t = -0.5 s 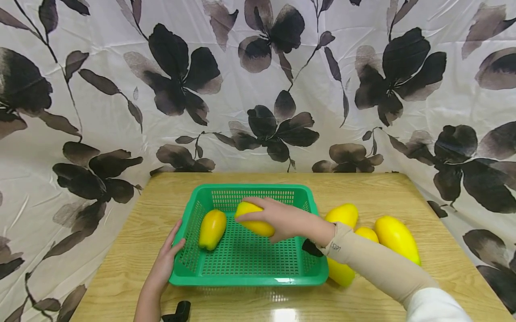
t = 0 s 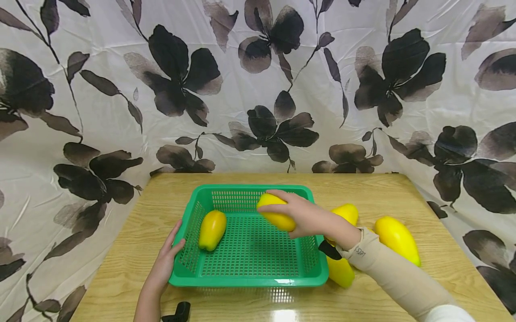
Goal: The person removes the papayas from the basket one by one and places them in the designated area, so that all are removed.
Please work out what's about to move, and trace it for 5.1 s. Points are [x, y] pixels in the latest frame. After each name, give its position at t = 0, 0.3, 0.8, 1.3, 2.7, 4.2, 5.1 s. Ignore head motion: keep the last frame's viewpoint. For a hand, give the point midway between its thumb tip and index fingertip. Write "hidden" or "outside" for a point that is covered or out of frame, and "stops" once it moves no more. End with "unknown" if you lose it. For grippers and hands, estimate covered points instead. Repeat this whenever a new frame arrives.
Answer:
yellow papaya: [277, 212] [291, 207] [313, 214] [342, 216] [382, 247] [382, 270] [380, 268]
right hand: [268, 221] [280, 216] [301, 221] [329, 221] [365, 250] [367, 272] [361, 271]

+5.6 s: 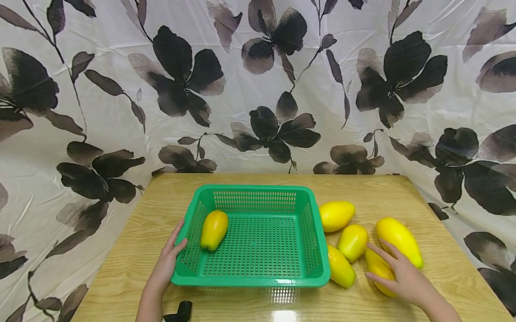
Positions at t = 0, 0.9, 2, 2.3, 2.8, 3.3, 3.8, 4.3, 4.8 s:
right hand: [356, 255] [328, 229] [258, 208] [239, 215] [218, 224] [201, 233] [195, 239] [193, 243] [199, 247]

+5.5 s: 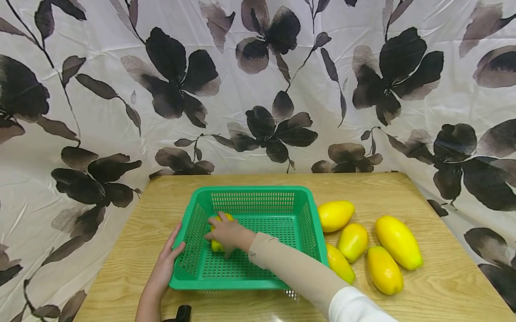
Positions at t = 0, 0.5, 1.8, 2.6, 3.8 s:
yellow papaya: [222, 233] [231, 226] [250, 212] [293, 206] [338, 231]
right hand: [209, 249] [216, 241] [238, 227] [280, 221] [322, 243]

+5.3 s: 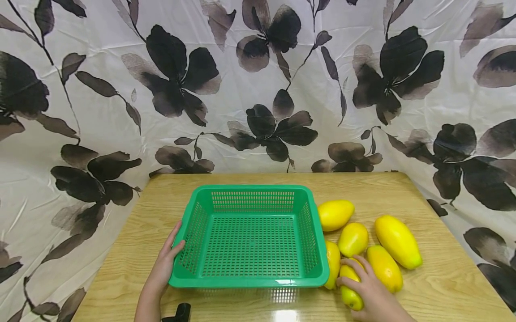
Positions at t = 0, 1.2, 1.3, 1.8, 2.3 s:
right hand: [334, 294] [328, 297] [328, 295] [329, 285] [341, 242]

